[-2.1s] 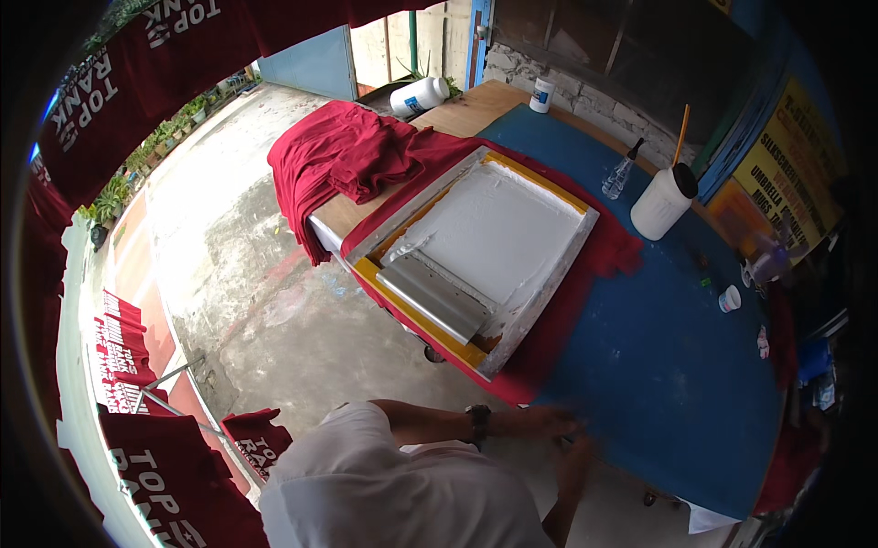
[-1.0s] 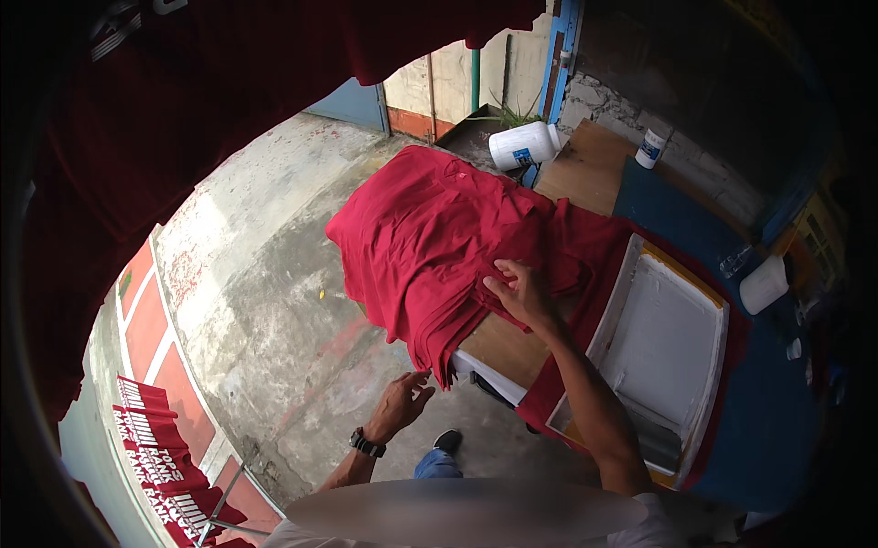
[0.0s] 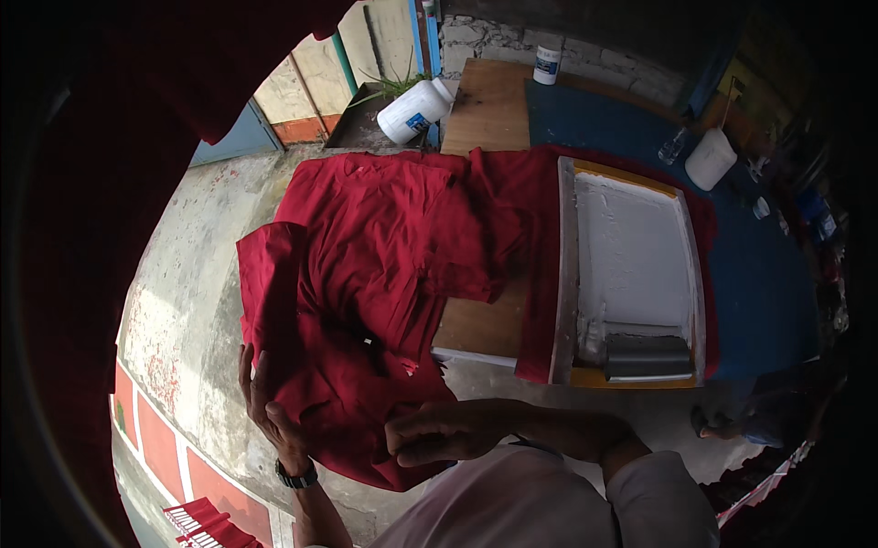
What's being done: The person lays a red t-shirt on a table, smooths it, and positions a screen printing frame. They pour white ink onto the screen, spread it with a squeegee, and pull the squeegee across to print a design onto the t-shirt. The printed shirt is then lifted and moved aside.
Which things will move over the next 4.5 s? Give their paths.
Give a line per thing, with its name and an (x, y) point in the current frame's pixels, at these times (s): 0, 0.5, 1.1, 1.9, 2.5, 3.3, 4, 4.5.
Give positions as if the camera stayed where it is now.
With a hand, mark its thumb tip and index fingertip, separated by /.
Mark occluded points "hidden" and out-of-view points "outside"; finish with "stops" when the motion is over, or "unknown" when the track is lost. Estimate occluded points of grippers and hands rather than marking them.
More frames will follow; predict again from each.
red t-shirt: (343, 384) (584, 476) (716, 458) (779, 415) (802, 395) (848, 293) (747, 291) (742, 285)
left hand: (273, 402)/(262, 350) (557, 476)/(559, 457) (658, 467)/(663, 461) (749, 376)/(748, 372) (812, 400)/(808, 401) (827, 180)/(822, 173) (710, 210)/(702, 211) (707, 210)/(700, 214)
right hand: (400, 462)/(409, 461) (658, 474)/(641, 475) (788, 457)/(782, 457) unknown

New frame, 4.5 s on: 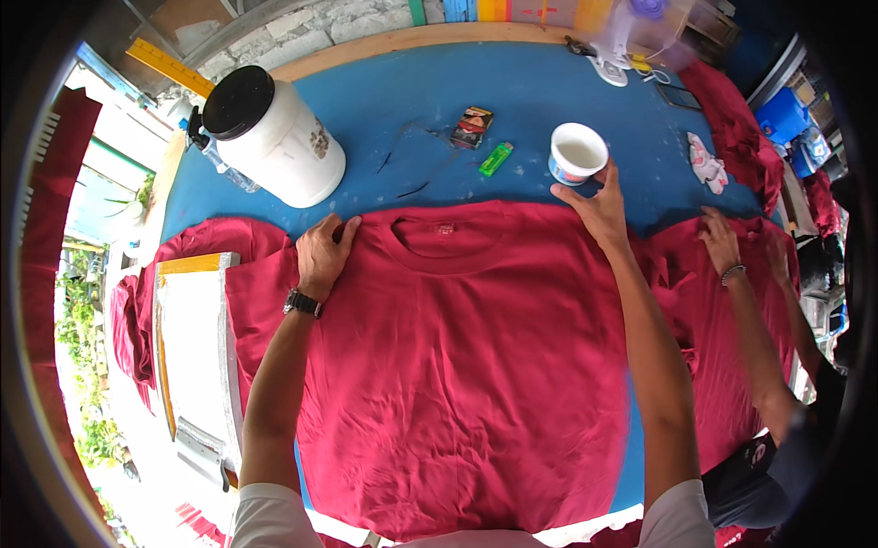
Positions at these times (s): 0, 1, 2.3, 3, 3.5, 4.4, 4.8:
red t-shirt: (464, 363) (443, 370) stops
left hand: (357, 218)/(336, 235) (395, 255)/(375, 227) (337, 470)/(306, 459) (340, 465)/(311, 456) (339, 464)/(310, 456) (337, 470)/(309, 461) (336, 485)/(311, 476)
right hand: (554, 185)/(599, 155) outside/(669, 528) unknown

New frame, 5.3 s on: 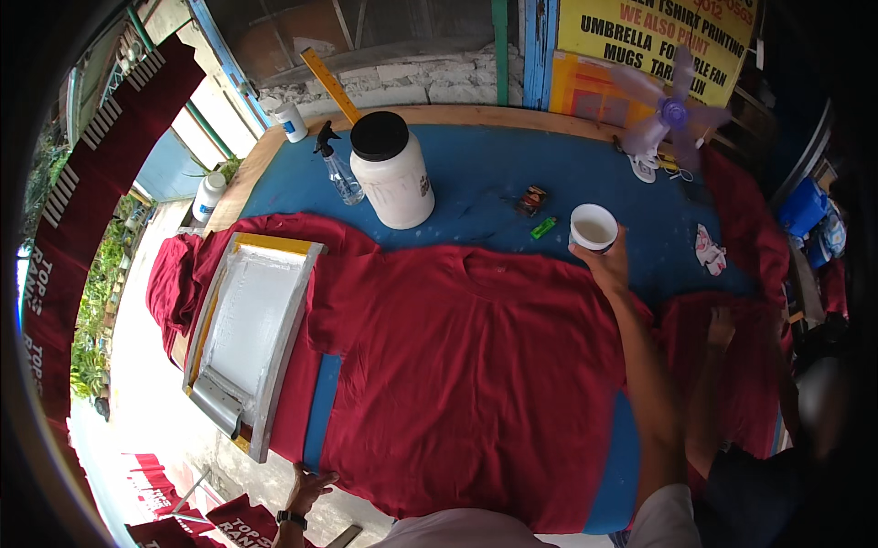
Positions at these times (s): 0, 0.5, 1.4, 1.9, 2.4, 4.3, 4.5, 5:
small white plastic cup: (593, 230) (581, 214) (581, 213) (585, 216) outside (608, 212) (594, 210) (584, 209)
right hand: (572, 243)/(601, 220) (562, 225)/(589, 211) (565, 253)/(606, 231) (564, 225)/(591, 212) outside/(585, 545) (588, 230)/(615, 202) (575, 224)/(602, 207) (581, 243)/(616, 224)

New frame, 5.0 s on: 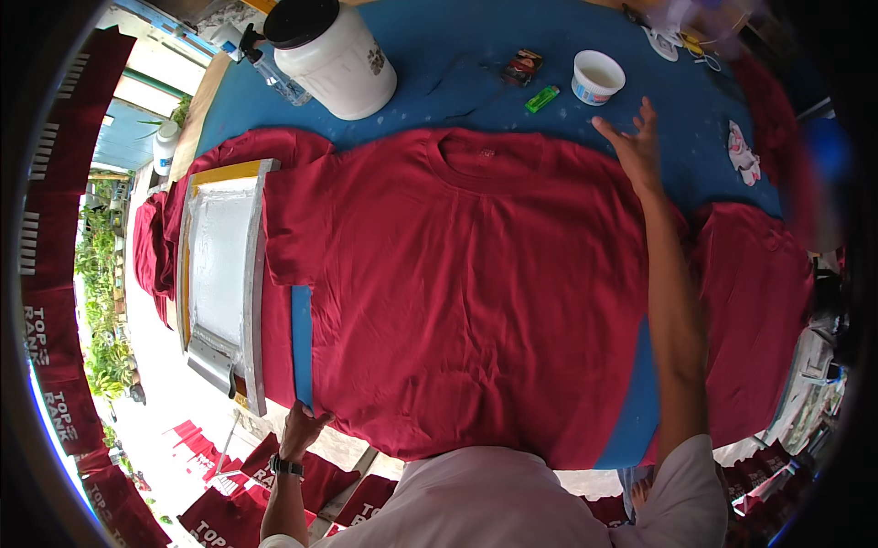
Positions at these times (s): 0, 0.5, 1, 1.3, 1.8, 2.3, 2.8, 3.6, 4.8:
red t-shirt: (473, 288) (474, 306) (466, 333) (466, 326) (473, 301) stops
left hand: (332, 416)/(308, 413) (331, 393)/(314, 390) (300, 403)/(301, 413) (308, 394)/(310, 403) (411, 423)/(399, 401) (431, 193)/(392, 149) (421, 175)/(397, 142) (470, 450)/(472, 425) (370, 377)/(327, 344)
right hand: (594, 121)/(636, 101) (575, 450)/(597, 442) (598, 432)/(610, 425) (603, 438)/(614, 435) (501, 446)/(529, 417) (548, 235)/(596, 192) (569, 198)/(614, 165) (563, 439)/(604, 419) (591, 360)/(632, 337)

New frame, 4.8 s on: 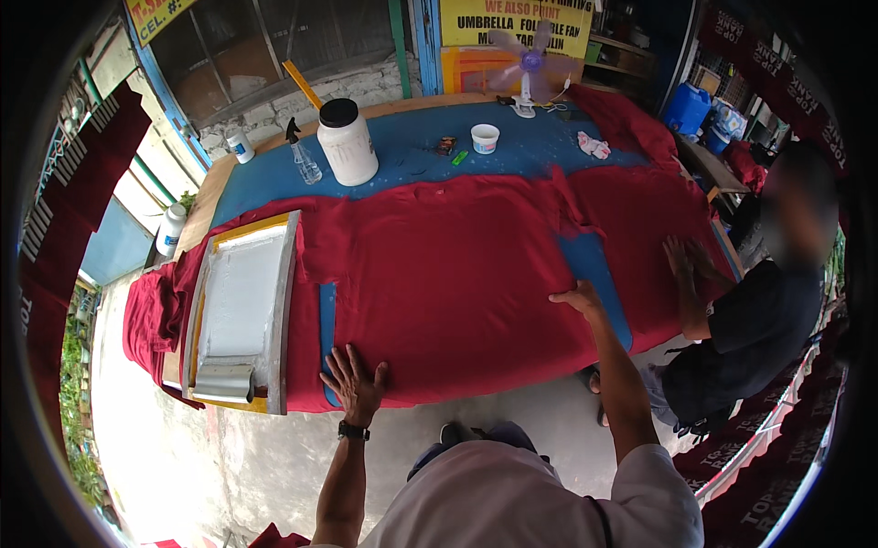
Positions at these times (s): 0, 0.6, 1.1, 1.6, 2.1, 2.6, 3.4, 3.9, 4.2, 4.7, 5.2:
right hand: (550, 298)/(574, 280) (549, 307)/(561, 299) (550, 312)/(564, 304) (549, 316)/(563, 308) (549, 313)/(562, 303) (548, 310)/(560, 303) (549, 311)/(561, 302) (548, 310)/(557, 299) (550, 309)/(560, 299) (572, 329)/(582, 321) (554, 328)/(567, 302)

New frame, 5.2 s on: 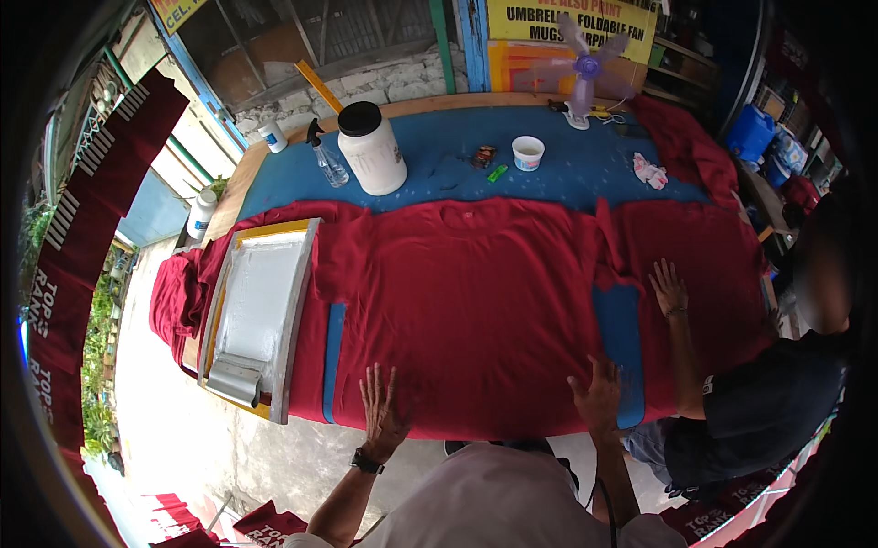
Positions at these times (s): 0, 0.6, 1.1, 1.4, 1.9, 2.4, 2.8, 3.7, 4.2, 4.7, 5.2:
black jar lid: (359, 119) (359, 119) (359, 119) (359, 119) (359, 119) (359, 119) (362, 116) (436, 151) (411, 152) (373, 154) (315, 161)
large white ink jar with yellow ruler: (373, 156) (373, 156) (373, 156) (373, 156) (373, 156) (373, 156) (373, 156) (373, 156) (372, 152) (352, 153) (329, 260)
left hand: (422, 404)/(396, 369) (460, 258)/(423, 230) (452, 248)/(421, 229) (452, 324)/(427, 297) (394, 422)/(370, 393) (387, 381)/(385, 360) (374, 380)/(374, 363) (373, 388)/(372, 375) (370, 385)/(371, 373) (373, 389)/(375, 372) (368, 377)/(367, 360)
right hand: (567, 383)/(587, 357) (510, 251)/(538, 220) (511, 237)/(537, 211) (518, 276)/(542, 246) (536, 401)/(574, 368) (398, 328)/(418, 289) (355, 138)/(386, 90) (450, 132)/(432, 148) (361, 142)/(396, 93) (343, 153)/(370, 90) (310, 286)/(320, 202)

